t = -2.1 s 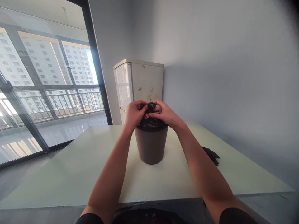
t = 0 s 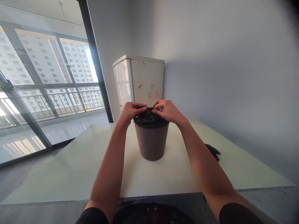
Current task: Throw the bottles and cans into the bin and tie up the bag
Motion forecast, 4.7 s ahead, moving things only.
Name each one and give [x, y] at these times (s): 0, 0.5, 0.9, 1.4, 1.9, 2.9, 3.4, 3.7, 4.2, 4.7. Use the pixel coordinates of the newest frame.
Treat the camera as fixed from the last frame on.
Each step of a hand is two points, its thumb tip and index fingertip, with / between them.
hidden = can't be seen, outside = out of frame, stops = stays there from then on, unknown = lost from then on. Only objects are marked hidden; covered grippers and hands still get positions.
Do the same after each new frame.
mauve plastic waste bin: [152, 138] [152, 138] [152, 138] [152, 138] [152, 138] [151, 134] stops
black bag filled with bottles and cans: [150, 118] [152, 117] [151, 116] [152, 117] [148, 114] [181, 124] [194, 128] [190, 127] [187, 129] [187, 129]
empty black bin liner: [214, 152] [214, 152] [214, 152] [214, 152] [214, 152] [214, 152] [214, 152] [214, 152] [209, 153] [173, 167]
left hand: [149, 108]/[147, 106] [139, 109]/[140, 108] [135, 110]/[136, 109] [151, 110]/[152, 107] [152, 106]/[147, 94] [145, 118]/[140, 121] [146, 118]/[137, 119] [145, 119]/[139, 118] [142, 108]/[141, 107] [125, 108]/[123, 117]
right hand: [152, 110]/[155, 115] [159, 109]/[162, 112] [169, 110]/[175, 111] [150, 104]/[150, 108] [153, 101]/[153, 106] unknown

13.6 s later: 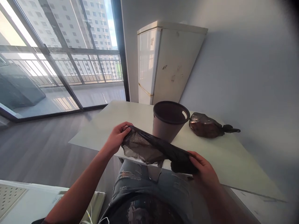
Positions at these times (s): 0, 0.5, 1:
empty black bin liner: [156, 150] [143, 152] [150, 146]
left hand: [134, 126]/[133, 128] [143, 125]/[142, 130] [153, 134]/[152, 136]
right hand: [189, 154]/[182, 152] [154, 163]/[158, 151] [151, 156]/[149, 161]

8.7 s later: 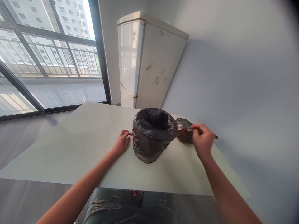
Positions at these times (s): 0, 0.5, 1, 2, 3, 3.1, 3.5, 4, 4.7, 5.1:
mauve plastic waste bin: [152, 134] [152, 134] [152, 134] [171, 141] [229, 164] stops
black bag filled with bottles and cans: [186, 131] [186, 131] [186, 131] [186, 131] [186, 131] [186, 131] [195, 130] [164, 129] [152, 127] [150, 127]
empty black bin liner: [153, 133] [153, 134] [153, 134] [166, 138] [227, 162] stops
left hand: [129, 137]/[132, 136] [129, 148]/[137, 146] [127, 144]/[131, 142] [102, 138]/[103, 133] [100, 139]/[100, 135] stops

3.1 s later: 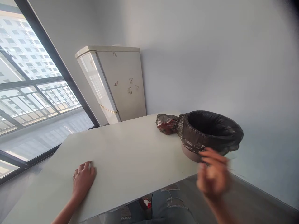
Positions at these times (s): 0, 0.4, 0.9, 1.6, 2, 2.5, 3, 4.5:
black bag filled with bottles and cans: [167, 124] [166, 121] [145, 132] [135, 134] [134, 135] [134, 135] [134, 135] [128, 134]
left hand: [92, 167]/[91, 163] [91, 166]/[91, 163] [91, 166]/[92, 163] [91, 167]/[92, 163] [92, 169]/[92, 165] [91, 169]/[92, 165] [91, 169]/[92, 165] [126, 143]/[124, 138]

